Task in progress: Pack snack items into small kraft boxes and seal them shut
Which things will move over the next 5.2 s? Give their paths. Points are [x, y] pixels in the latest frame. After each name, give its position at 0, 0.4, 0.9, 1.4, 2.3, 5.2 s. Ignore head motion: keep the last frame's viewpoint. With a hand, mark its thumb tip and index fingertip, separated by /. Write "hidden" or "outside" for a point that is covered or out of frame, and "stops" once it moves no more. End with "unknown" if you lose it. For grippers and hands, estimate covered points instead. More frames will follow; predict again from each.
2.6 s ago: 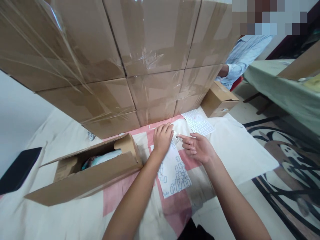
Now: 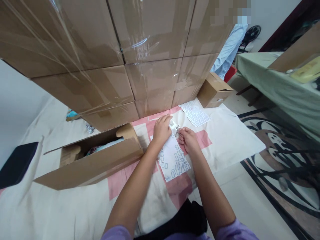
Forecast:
left hand: [166, 127]/[173, 118] [177, 133]/[172, 114] [177, 134]/[172, 114] [177, 134]/[171, 114] [176, 132]/[172, 115] [126, 236]/[130, 221]
right hand: [178, 130]/[183, 134] [180, 129]/[185, 135] [183, 129]/[190, 138] [182, 131]/[187, 138] [181, 131]/[184, 138] [95, 146]/[72, 126]

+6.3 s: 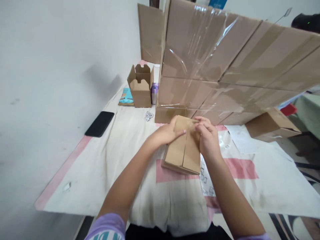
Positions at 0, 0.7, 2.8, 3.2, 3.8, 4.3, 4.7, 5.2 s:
long kraft cardboard box: [183, 145] [186, 144] [183, 144] [182, 143] [183, 146] [184, 142] [189, 142] [193, 143]
strip of clear tape: [194, 127] [191, 138] [187, 142] [195, 136] [192, 136] [188, 136] [194, 141] [190, 140]
left hand: [189, 132]/[179, 120] [178, 125]/[175, 115] [183, 128]/[177, 117] [180, 125]/[181, 121] [184, 132]/[184, 133] [180, 132]/[182, 134] [184, 139]/[184, 140] [178, 136]/[180, 138]
right hand: [196, 126]/[198, 133] [191, 136]/[193, 142] [189, 142]/[185, 146] [203, 136]/[196, 137] [199, 136]/[197, 143] [192, 137]/[194, 147] [196, 140]/[200, 150] [190, 140]/[199, 149]

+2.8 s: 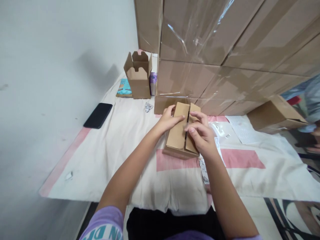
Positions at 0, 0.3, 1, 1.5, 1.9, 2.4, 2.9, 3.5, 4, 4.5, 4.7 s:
long kraft cardboard box: [183, 131] [182, 129] [184, 132] [184, 128] [190, 128] [193, 129] [194, 129] [200, 133] [199, 145] [191, 147] [191, 147]
white sticker sheet, mostly used: [205, 168] [205, 168] [205, 168] [205, 168] [205, 168] [205, 168] [205, 168] [205, 168] [205, 168] [224, 166] [241, 167]
strip of clear tape: [187, 127] [196, 119] [192, 121] [189, 122] [195, 127] [190, 126] [189, 128] [182, 135] [175, 141] stops
left hand: [184, 116]/[178, 105] [180, 112]/[181, 108] [185, 118]/[184, 120] [180, 119]/[183, 121] [184, 126]/[185, 128] [178, 124]/[180, 125] [162, 127]/[178, 126] [193, 146]/[191, 130] [178, 158]/[185, 143] [188, 186]/[196, 190] [233, 204]/[239, 208]
right hand: [189, 128]/[185, 132] [204, 120]/[197, 122] [200, 122]/[197, 129] [193, 124]/[195, 133] [196, 127]/[200, 136] [190, 127]/[199, 136] [193, 130]/[194, 125] [195, 139]/[199, 122] [229, 157]/[226, 154] [217, 155]/[218, 145] [228, 150]/[224, 144]

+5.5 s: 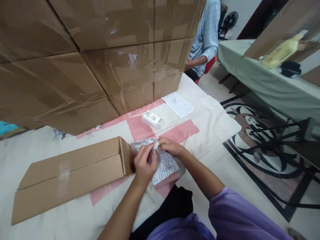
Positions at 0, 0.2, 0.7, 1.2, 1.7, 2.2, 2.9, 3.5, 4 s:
white sticker sheet, mostly used: [161, 163] [162, 164] [160, 166] [159, 167] [160, 169] [160, 168] [156, 152] stops
small white sticker: hidden hidden hidden hidden hidden hidden [161, 124] [159, 137] [139, 151]
left hand: [155, 150]/[156, 143] [155, 150]/[156, 145] [154, 149]/[156, 147] [152, 147]/[154, 148] [150, 147]/[152, 148] [148, 148]/[150, 148] [148, 149]/[151, 149] [153, 148]/[154, 150] unknown
right hand: [157, 151]/[158, 154] [158, 153]/[162, 154] [157, 154]/[161, 154] [158, 152]/[163, 152] [158, 152]/[162, 152] [158, 153]/[162, 153] [158, 136]/[157, 128] [157, 139]/[160, 141] [142, 154]/[141, 153]

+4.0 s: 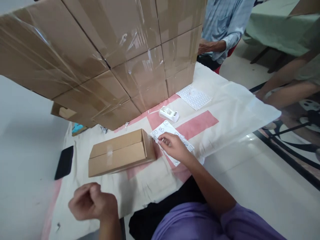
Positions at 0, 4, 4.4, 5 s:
long kraft cardboard box: [122, 153] [256, 116] [229, 84] [214, 67]
right hand: [160, 143]/[158, 142] [287, 124]/outside unknown

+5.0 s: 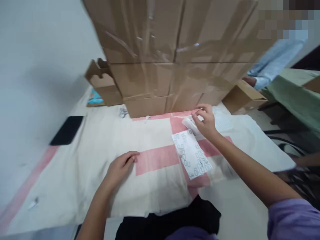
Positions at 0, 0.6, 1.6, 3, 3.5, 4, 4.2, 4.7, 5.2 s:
long kraft cardboard box: [103, 83] [98, 79] [95, 81] hidden hidden hidden hidden hidden hidden
turquoise snack bag: [95, 99] [94, 96] hidden hidden [128, 127] [140, 195] [161, 184] [167, 175] [171, 185]
left hand: [133, 157]/[136, 155] [89, 97]/[86, 96] unknown
right hand: [192, 114]/[194, 119] [106, 89]/[115, 82] [100, 106]/[107, 86] unknown

